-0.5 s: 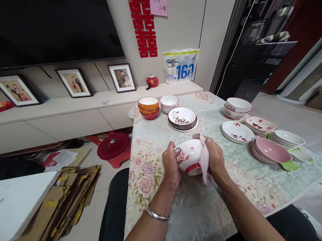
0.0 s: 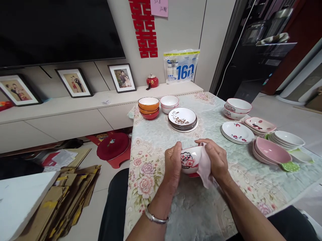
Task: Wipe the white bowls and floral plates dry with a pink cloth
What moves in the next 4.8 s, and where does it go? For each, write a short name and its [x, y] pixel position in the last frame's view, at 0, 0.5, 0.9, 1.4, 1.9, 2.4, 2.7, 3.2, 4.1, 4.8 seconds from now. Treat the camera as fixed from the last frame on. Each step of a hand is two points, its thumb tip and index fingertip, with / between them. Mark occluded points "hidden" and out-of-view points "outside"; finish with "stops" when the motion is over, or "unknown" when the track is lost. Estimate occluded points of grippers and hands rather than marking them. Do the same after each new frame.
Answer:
white bowl with red base and flower print: [191, 161] [197, 155] [193, 159] [187, 155] [191, 155] [194, 161] [192, 157] [195, 162] [190, 155] [189, 149]
pink cloth: [204, 167] [215, 160] [206, 164] [193, 169] [208, 166] [209, 171] [211, 168] [211, 170] [208, 169] [205, 167]
left hand: [180, 142]/[181, 156] [177, 142]/[180, 148] [178, 142]/[178, 157] [184, 144]/[183, 160] [173, 143]/[176, 148] [180, 142]/[180, 156] [176, 143]/[182, 145] [179, 143]/[182, 157] [175, 144]/[180, 145] [177, 141]/[180, 140]
right hand: [206, 145]/[196, 143] [211, 136]/[203, 142] [206, 141]/[196, 145] [194, 154]/[188, 149] [210, 139]/[201, 146] [206, 145]/[198, 145] [212, 138]/[201, 146] [207, 140]/[199, 146] [207, 140]/[197, 143] [206, 144]/[205, 148]

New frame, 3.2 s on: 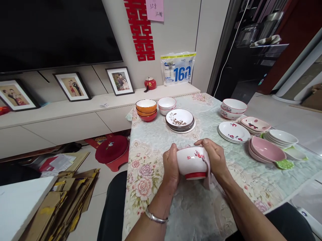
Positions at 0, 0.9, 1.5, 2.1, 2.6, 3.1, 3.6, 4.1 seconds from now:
white bowl with red base and flower print: [192, 162] [187, 156] [186, 149] [184, 143] [185, 151] [189, 153] [189, 150] [181, 149]
pink cloth: [208, 170] [204, 169] [201, 167] [195, 145] [199, 164] [192, 153] [192, 162] [203, 153]
left hand: [176, 144]/[179, 157] [173, 145]/[178, 146] [175, 142]/[177, 141] [176, 140]/[183, 141] [179, 143]/[181, 144] [185, 146]/[186, 142] [189, 147]/[184, 140] [174, 140]/[177, 141]
right hand: [203, 140]/[195, 147] [203, 140]/[193, 143] [201, 144]/[201, 148] [182, 158]/[184, 161] [196, 150]/[193, 138] [199, 147]/[193, 139] [188, 159]/[182, 155] [188, 167]/[180, 166]

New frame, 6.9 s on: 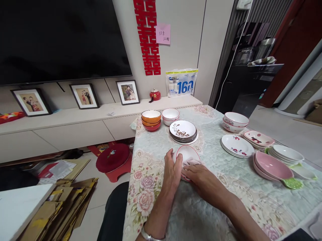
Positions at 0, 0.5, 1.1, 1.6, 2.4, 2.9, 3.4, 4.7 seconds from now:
white bowl with red base and flower print: [187, 159] [187, 160] [186, 159] [188, 161] [193, 182] [196, 180] [195, 180] [194, 173]
pink cloth: [191, 162] [190, 162] [191, 162] [189, 167] [197, 165] [220, 195] [218, 197] [191, 163]
left hand: [178, 154]/[172, 149] [176, 153]/[169, 149] [177, 153]/[168, 149] [177, 158]/[172, 149] [186, 167]/[192, 156] [183, 167]/[189, 154] [185, 167]/[186, 152] [197, 170]/[188, 149]
right hand: [191, 181]/[179, 180] [191, 179]/[178, 177] [191, 178]/[180, 175] [190, 180]/[182, 186] [198, 159]/[190, 152] [199, 160]/[200, 167] [198, 165]/[190, 157] [203, 165]/[191, 154]

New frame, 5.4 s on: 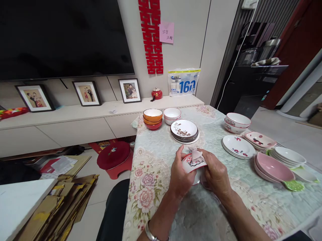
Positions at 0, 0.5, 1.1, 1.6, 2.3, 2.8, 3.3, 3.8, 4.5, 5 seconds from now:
white bowl with red base and flower print: [195, 167] [195, 163] [191, 162] [174, 153] [188, 152] [236, 119] [245, 115] [239, 117] stops
pink cloth: [198, 158] [205, 181] [202, 183] [195, 190] [191, 192] [201, 187] stops
left hand: [195, 169]/[185, 146] [193, 163]/[182, 145] [187, 161]/[172, 143] [164, 150]/[168, 148] [174, 148]/[182, 146] [190, 159]/[189, 157] stops
right hand: [205, 162]/[197, 151] [205, 159]/[202, 149] [195, 161]/[192, 162] [190, 168]/[189, 170] [194, 167]/[190, 173] [236, 129]/[237, 132] [243, 119]/[244, 121] [239, 120]/[240, 122] [238, 120]/[238, 123] unknown

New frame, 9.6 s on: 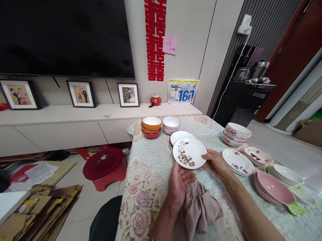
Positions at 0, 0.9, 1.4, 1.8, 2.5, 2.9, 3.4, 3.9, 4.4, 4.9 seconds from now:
pink cloth: [201, 208] [193, 226] [201, 175] [190, 185] [191, 178] [199, 177] [189, 185] [204, 176] [196, 176] [205, 173]
white plate with brown flowers: [190, 153] [185, 169] [196, 182] [198, 181] [200, 188] [199, 186] [203, 190] [202, 190] [208, 205] [202, 188]
left hand: [178, 161]/[187, 163] [173, 166]/[175, 163] [179, 168]/[186, 166] [179, 168]/[191, 172] [182, 169]/[193, 169] [182, 170]/[192, 170] [183, 168]/[196, 171] [189, 172]/[195, 172] [203, 187]/[201, 177] [198, 182]/[192, 171]
right hand: [201, 156]/[203, 156] [196, 226]/[191, 225] [209, 175]/[202, 170] [190, 199]/[188, 202] [196, 185]/[187, 178] [206, 183]/[198, 180] [194, 189]/[185, 185] [214, 173]/[208, 168] [203, 174]/[195, 167] [211, 171]/[208, 173]

